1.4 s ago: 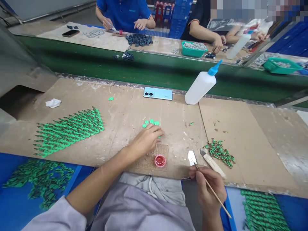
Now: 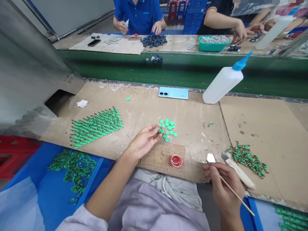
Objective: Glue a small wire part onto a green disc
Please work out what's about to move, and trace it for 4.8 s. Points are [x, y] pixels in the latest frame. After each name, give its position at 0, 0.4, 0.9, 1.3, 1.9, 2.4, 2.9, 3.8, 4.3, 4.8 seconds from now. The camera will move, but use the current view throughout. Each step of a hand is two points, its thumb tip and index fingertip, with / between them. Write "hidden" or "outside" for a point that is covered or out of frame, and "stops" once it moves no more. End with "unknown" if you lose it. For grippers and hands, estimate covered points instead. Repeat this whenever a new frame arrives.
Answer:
thin wooden glue brush: [230, 188] [230, 188] [220, 180] [211, 167] [198, 159] [194, 158] [194, 159] [209, 172] [210, 174] [206, 186]
small green disc: [161, 130] [157, 129] [159, 148] [152, 160] [160, 161] [161, 162] [164, 165] [167, 166] [167, 165] [171, 171]
left hand: [161, 129]/[158, 128] [164, 129]/[158, 127] [166, 148]/[163, 145] [158, 161]/[155, 159] [165, 162]/[164, 157] [167, 164]/[165, 159] [168, 168]/[168, 162] [171, 170]/[170, 163] [172, 169]/[171, 162] [176, 176]/[176, 167]
right hand: [209, 166]/[210, 165] [209, 166]/[209, 165] [197, 168]/[195, 166] [190, 161]/[186, 159] [183, 156]/[181, 163] [179, 155]/[179, 161] [179, 156]/[178, 162] [191, 165]/[186, 165] [189, 166]/[184, 166] [186, 178]/[179, 180]

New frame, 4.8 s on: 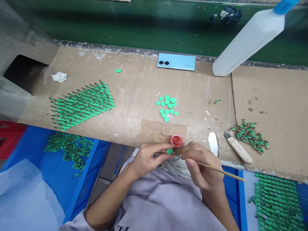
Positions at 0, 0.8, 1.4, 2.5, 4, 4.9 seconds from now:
thin wooden glue brush: [209, 167] [206, 164] [196, 168] [197, 174] hidden [241, 182]
small green disc: [169, 151] [169, 152] [170, 153] [169, 154] [171, 159] [170, 156]
left hand: [174, 156]/[175, 147] [173, 155]/[176, 149] [172, 156]/[176, 151] [170, 155]/[176, 152] [175, 161]/[175, 157] [175, 157]/[173, 152]
right hand: [186, 159]/[180, 161] [184, 156]/[179, 160] [173, 159]/[174, 165] [170, 165]/[175, 168] unknown

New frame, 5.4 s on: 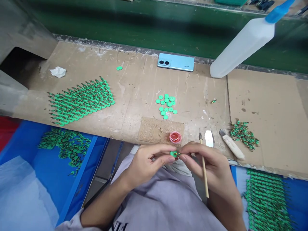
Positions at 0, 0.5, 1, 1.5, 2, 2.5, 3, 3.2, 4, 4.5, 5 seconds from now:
thin wooden glue brush: [204, 167] [200, 166] [203, 167] [202, 165] [198, 162] [199, 164] [204, 165] [205, 166] [200, 173] [207, 173] [206, 173]
small green disc: [173, 154] [175, 163] [177, 168] [177, 168] [176, 168] [175, 170] [180, 172] [181, 172] [172, 170] [181, 167] [181, 165]
small green and brown wire part: [178, 153] [178, 159] [180, 164] [179, 164] [177, 164] [177, 165] [183, 167] [183, 167] [176, 162] [183, 159] [183, 158]
left hand: [175, 159]/[178, 150] [174, 162]/[179, 163] [178, 167]/[174, 172] [175, 165]/[167, 172] [175, 164]/[167, 170] [173, 164]/[159, 172] [182, 174]/[165, 173] [183, 175]/[169, 174] [175, 167]/[152, 173] [185, 172]/[166, 167] [187, 172]/[174, 168]
right hand: [179, 156]/[179, 157] [180, 156]/[178, 162] [183, 161]/[180, 167] [177, 159]/[180, 161] [176, 161]/[179, 160] [176, 162]/[181, 161] [181, 162]/[183, 161] [183, 163]/[185, 162] [178, 172]/[179, 172] [184, 171]/[183, 171] [183, 167]/[183, 169]

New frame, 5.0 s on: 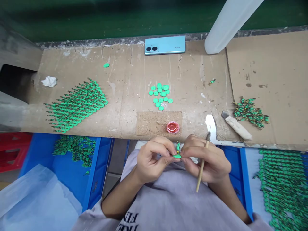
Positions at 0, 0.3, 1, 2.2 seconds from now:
thin wooden glue brush: [203, 160] [202, 159] [200, 155] [195, 156]
small green disc: [177, 156] [177, 154] [176, 151] [173, 151]
small green and brown wire part: [178, 148] [178, 147] [176, 142] [173, 143]
left hand: [184, 161]/[169, 159] [180, 158]/[170, 158] [174, 148]/[171, 156] [171, 148]/[158, 157]
right hand: [180, 157]/[178, 160] [180, 155]/[179, 159] [179, 150]/[178, 153] [177, 150]/[174, 154]

